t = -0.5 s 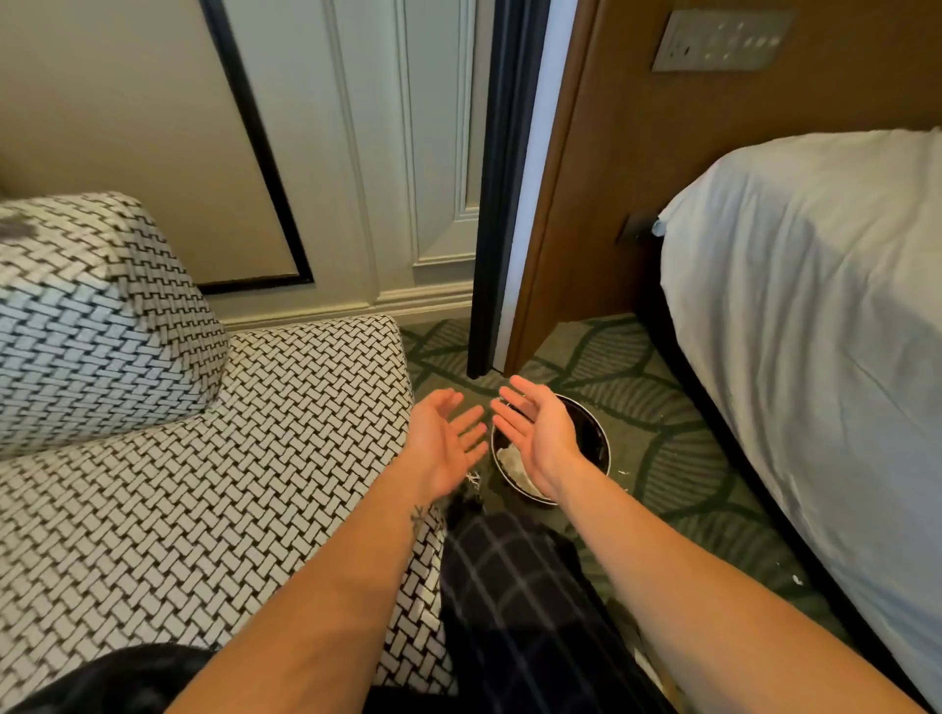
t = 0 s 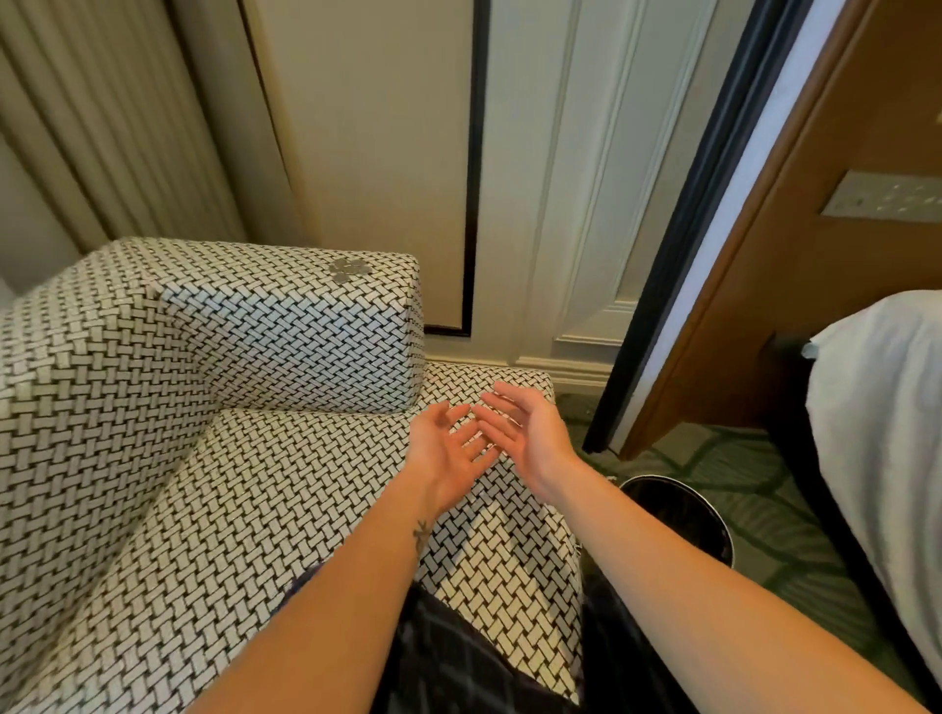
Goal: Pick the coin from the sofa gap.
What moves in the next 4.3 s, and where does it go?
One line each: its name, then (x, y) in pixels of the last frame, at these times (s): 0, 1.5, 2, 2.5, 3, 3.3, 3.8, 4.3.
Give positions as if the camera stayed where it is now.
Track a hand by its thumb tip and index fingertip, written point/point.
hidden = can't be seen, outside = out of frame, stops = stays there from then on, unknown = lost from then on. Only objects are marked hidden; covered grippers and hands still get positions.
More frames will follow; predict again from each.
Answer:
small pile of silver coins: (349, 269) (349, 269) (341, 274) (341, 274) (339, 274) (327, 268) hidden hidden
left hand: (450, 406)/(472, 408) (311, 243)/(313, 228) (329, 261)/(332, 256) (328, 265)/(328, 265) (322, 266)/(321, 266) (322, 265)/(322, 249) (322, 269)/(309, 234) (327, 278)/(312, 235)
right hand: (508, 391)/(491, 387) (340, 267)/(339, 238) (339, 266)/(340, 262) (335, 268)/(341, 265) (350, 267)/(355, 275) (331, 265)/(329, 262) (317, 255)/(324, 248) (308, 249)/(307, 252)

